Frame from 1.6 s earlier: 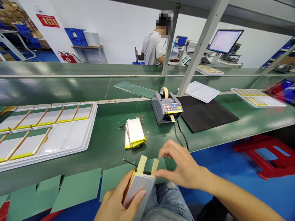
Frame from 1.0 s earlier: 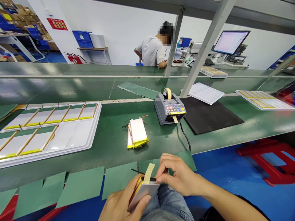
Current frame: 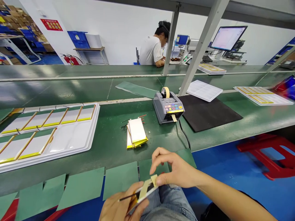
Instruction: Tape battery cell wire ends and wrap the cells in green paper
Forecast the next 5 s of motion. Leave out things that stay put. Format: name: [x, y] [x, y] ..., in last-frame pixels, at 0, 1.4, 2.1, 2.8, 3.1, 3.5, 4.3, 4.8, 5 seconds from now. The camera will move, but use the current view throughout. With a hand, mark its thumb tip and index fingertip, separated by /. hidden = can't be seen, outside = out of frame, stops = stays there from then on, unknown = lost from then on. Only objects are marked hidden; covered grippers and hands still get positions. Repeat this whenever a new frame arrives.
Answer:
silver battery cell pack with yellow edge: [144, 194] [144, 190] [202, 208] [201, 181] [199, 178] [198, 178] [202, 185] [198, 200] [190, 191]
green paper piece: [187, 158] [187, 158] [187, 158] [187, 158] [187, 158] [187, 158] [192, 158] [210, 178] [208, 188]
beige tape strip: [145, 188] hidden [193, 188] hidden hidden hidden hidden hidden hidden
beige tape strip: [154, 180] [149, 183] [211, 191] hidden hidden hidden hidden hidden hidden
left hand: [145, 202]/[141, 186] [148, 195]/[147, 180] [205, 205]/[199, 193] [198, 172]/[193, 168] [197, 169]/[190, 163] [196, 168]/[190, 163] [199, 169]/[199, 178] [205, 186]/[198, 174] [198, 196]/[187, 162]
right hand: [153, 188]/[152, 175] [150, 178]/[153, 182] [220, 192]/[204, 188] [202, 169]/[196, 161] [200, 167]/[194, 159] [199, 165]/[194, 158] [199, 166]/[198, 166] [225, 170]/[224, 169] [208, 169]/[214, 175]

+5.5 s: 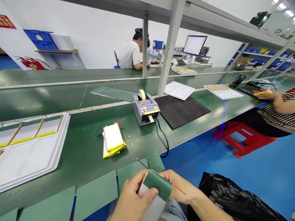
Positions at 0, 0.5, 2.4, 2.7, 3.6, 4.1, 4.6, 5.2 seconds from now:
silver battery cell pack with yellow edge: [153, 198] [124, 202] [6, 167] stops
silver battery cell pack with yellow edge: [113, 137] [113, 137] [113, 137] [114, 136] [69, 172] [121, 197] [134, 207] [130, 197]
green paper piece: [158, 184] [134, 179] [16, 151] stops
beige tape strip: hidden hidden hidden hidden [150, 119] [126, 165] [135, 174] [128, 178]
beige tape strip: [151, 118] [151, 118] [151, 118] [151, 118] [163, 111] [129, 131] [120, 154] [133, 149]
left hand: [157, 188]/[158, 178] [127, 185]/[128, 169] [64, 143]/[58, 136] [120, 134]/[105, 125] [62, 166]/[77, 156] [120, 189]/[124, 176] [133, 209]/[137, 191] [126, 199]/[129, 181]
right hand: [156, 196]/[159, 192] [144, 154]/[138, 161] [145, 157]/[143, 155] [156, 125]/[155, 128] [154, 117]/[162, 112] [131, 160]/[128, 135] [134, 183]/[119, 156] [131, 178]/[129, 152]

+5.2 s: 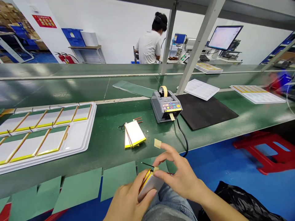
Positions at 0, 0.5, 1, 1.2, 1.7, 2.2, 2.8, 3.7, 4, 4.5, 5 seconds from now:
silver battery cell pack with yellow edge: [150, 187] [153, 190] [152, 188] [153, 195] [146, 204] [146, 203] [143, 189] [145, 193] [150, 194] [185, 211] [181, 182]
beige tape strip: [156, 170] [157, 178] [156, 176] [157, 185] [152, 177] [153, 178] [146, 174] [148, 183] [153, 183] [178, 183] hidden
beige tape strip: [158, 143] [154, 144] [151, 148] [148, 143] [172, 192] [168, 186] [159, 174] [159, 181] [164, 181] [192, 186] hidden
left hand: [150, 189]/[151, 173] [151, 195]/[155, 173] [152, 190]/[153, 174] [153, 197]/[156, 179] [154, 198]/[157, 182] [150, 199]/[155, 184] [144, 188]/[144, 171] [145, 196]/[145, 180] [152, 198]/[151, 180] [185, 201]/[180, 186] [183, 176]/[181, 174]
right hand: [157, 171]/[157, 145] [158, 176]/[156, 148] [158, 173]/[153, 151] [154, 184]/[148, 149] [169, 195]/[175, 187] [165, 194]/[167, 182] [156, 176]/[157, 176] [158, 185]/[162, 179] [164, 186]/[161, 179] [191, 188]/[187, 186] [189, 162]/[178, 163]

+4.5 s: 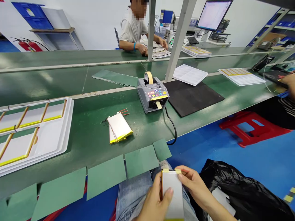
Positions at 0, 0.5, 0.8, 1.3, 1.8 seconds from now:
silver battery cell pack with yellow edge: [173, 195] [170, 168] [171, 168] [174, 173] [150, 178]
green paper piece: [162, 149] [162, 149] [162, 149] [164, 149] [159, 167]
left hand: [172, 187]/[168, 173] [171, 163]/[170, 161] [172, 162]/[171, 159] [169, 159]/[172, 163] [154, 175]/[148, 156]
right hand: [178, 174]/[174, 172] [177, 149]/[167, 151] [175, 149]/[167, 149] [173, 157]/[170, 156] [168, 154]/[170, 152]

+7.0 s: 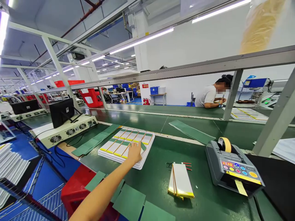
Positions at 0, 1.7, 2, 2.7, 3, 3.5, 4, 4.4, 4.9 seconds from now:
silver battery cell pack with yellow edge: [183, 180] [183, 180] [183, 180] [183, 180] [183, 180] [183, 180] [183, 180] [183, 176] [174, 172]
white plastic compartment tray: [285, 149] hidden hidden [130, 143] [124, 146] [121, 140] [138, 140] stops
beige tape strip: [241, 187] [241, 187] [241, 187] [241, 187] [241, 187] [241, 187] [241, 187] [189, 199] [222, 203]
left hand: [143, 151]/[141, 144] [154, 150]/[153, 142] unknown

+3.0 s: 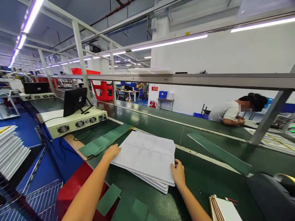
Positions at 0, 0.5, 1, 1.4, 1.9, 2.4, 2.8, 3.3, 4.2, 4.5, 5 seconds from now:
silver battery cell pack with yellow edge: [228, 211] [228, 211] [228, 211] [232, 216] [219, 207] outside outside hidden outside outside outside
white plastic compartment tray: [147, 155] [148, 148] [176, 154] stops
right hand: [173, 163]/[174, 158] [171, 167]/[173, 159] outside outside outside outside outside unknown

